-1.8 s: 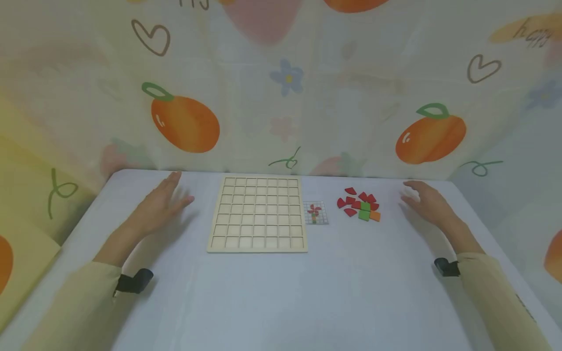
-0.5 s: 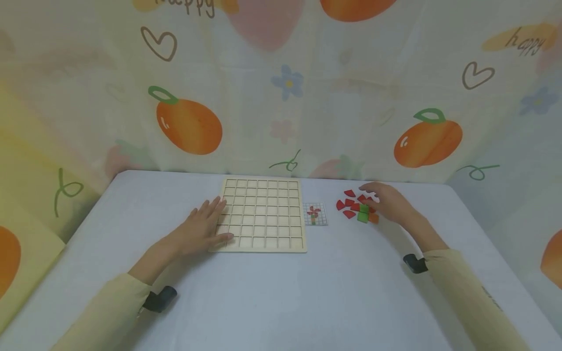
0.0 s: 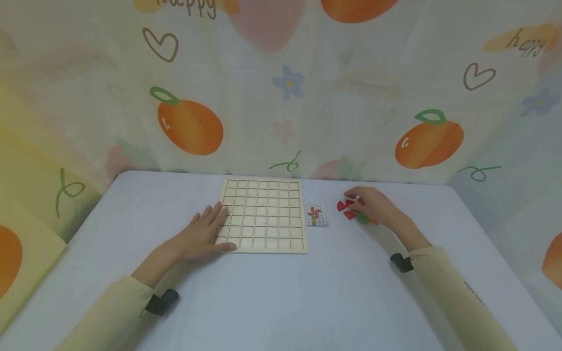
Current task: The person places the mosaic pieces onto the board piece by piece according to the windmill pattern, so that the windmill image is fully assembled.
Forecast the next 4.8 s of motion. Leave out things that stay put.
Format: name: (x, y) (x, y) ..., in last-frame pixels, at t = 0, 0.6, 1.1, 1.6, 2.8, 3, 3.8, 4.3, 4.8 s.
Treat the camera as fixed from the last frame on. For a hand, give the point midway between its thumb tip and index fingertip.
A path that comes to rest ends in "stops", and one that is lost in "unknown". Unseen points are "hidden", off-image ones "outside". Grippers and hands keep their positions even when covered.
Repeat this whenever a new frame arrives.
red quarter-circle mosaic piece: (341, 206) (340, 206) (340, 207) (333, 206) (286, 189) (277, 189) (263, 193) stops
right hand: (340, 202) (335, 206) (333, 206) (330, 205) (280, 187) (273, 187) (258, 190) stops

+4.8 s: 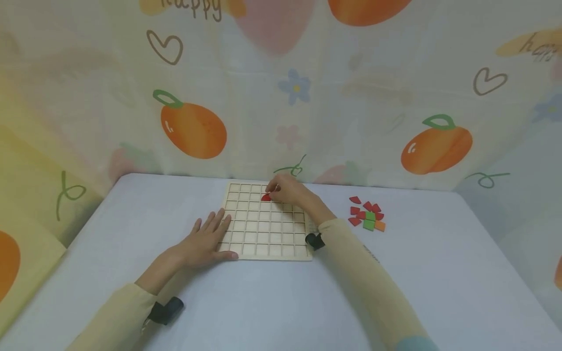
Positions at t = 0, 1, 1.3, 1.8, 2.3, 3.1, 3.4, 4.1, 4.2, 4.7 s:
red quarter-circle mosaic piece: (355, 211) (355, 211) (355, 211) (355, 211) (355, 211) (353, 211) (351, 211) (332, 204) (327, 203) (311, 200)
right hand: (263, 194) (311, 193) (327, 195) (343, 204) (351, 207) (345, 210) (345, 209) (326, 202) (322, 201) (305, 198)

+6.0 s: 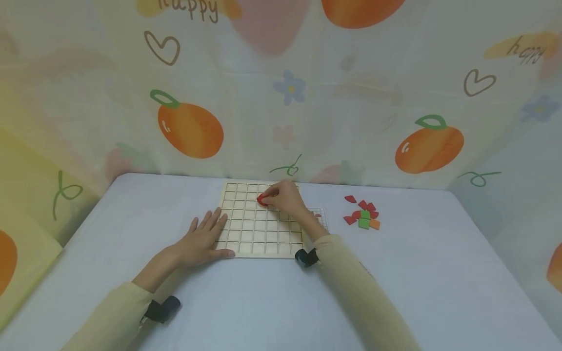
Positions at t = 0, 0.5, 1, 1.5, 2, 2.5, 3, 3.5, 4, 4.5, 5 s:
red quarter-circle mosaic piece: (350, 220) (350, 220) (350, 220) (350, 220) (350, 220) (350, 220) (350, 220) (349, 219) (348, 219) (340, 213) (325, 207)
right hand: (258, 199) (258, 201) (259, 201) (260, 201) (275, 193) (305, 195) (331, 203) (342, 220) (341, 220) (333, 213) (319, 205)

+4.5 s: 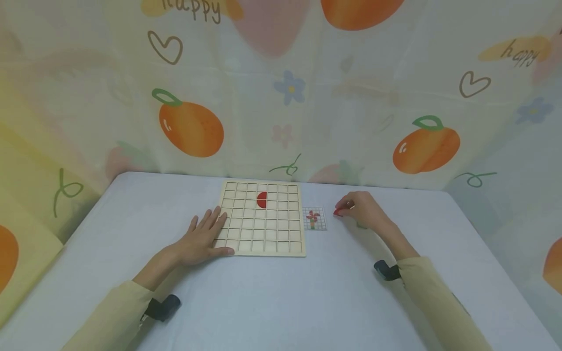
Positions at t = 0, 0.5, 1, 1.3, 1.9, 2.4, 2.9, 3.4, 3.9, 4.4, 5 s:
red quarter-circle mosaic piece: (339, 212) (324, 206) (309, 201) (299, 200) (278, 200) (273, 204) stops
right hand: (332, 212) (318, 204) (303, 199) (292, 199) (272, 198) (267, 202) (266, 203) (266, 203) (270, 200) (291, 198) (328, 197)

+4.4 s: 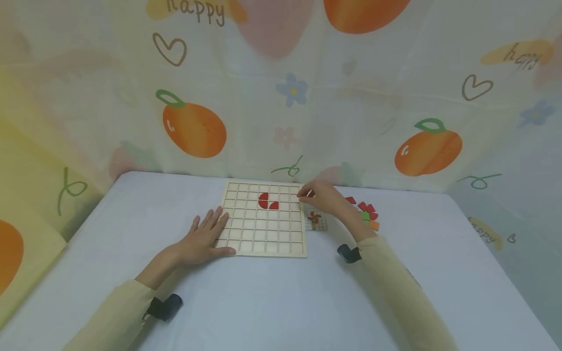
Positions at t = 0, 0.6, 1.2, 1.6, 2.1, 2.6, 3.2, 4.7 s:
red quarter-circle mosaic piece: (355, 215) (355, 215) (355, 215) (354, 214) (355, 213) (348, 210) (325, 204) (289, 202)
right hand: (293, 199) (330, 198) (347, 214) (347, 214) (348, 213) (341, 211) (318, 206) (282, 200)

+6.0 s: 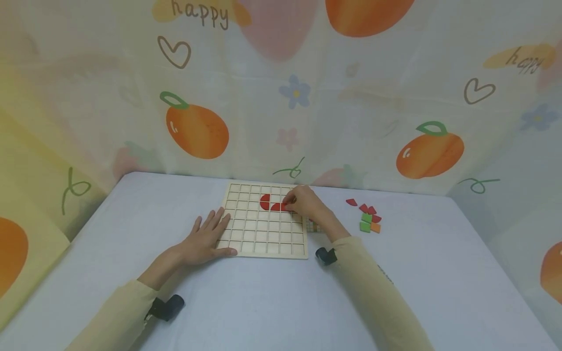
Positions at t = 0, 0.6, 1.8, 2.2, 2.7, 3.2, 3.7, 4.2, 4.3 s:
red quarter-circle mosaic piece: (351, 202) (351, 202) (351, 201) (350, 201) (346, 200) (338, 197) (324, 198) (311, 199) (309, 199)
right hand: (278, 205) (295, 199) (346, 201) (345, 201) (338, 199) (329, 193) (316, 196) (303, 198) (302, 198)

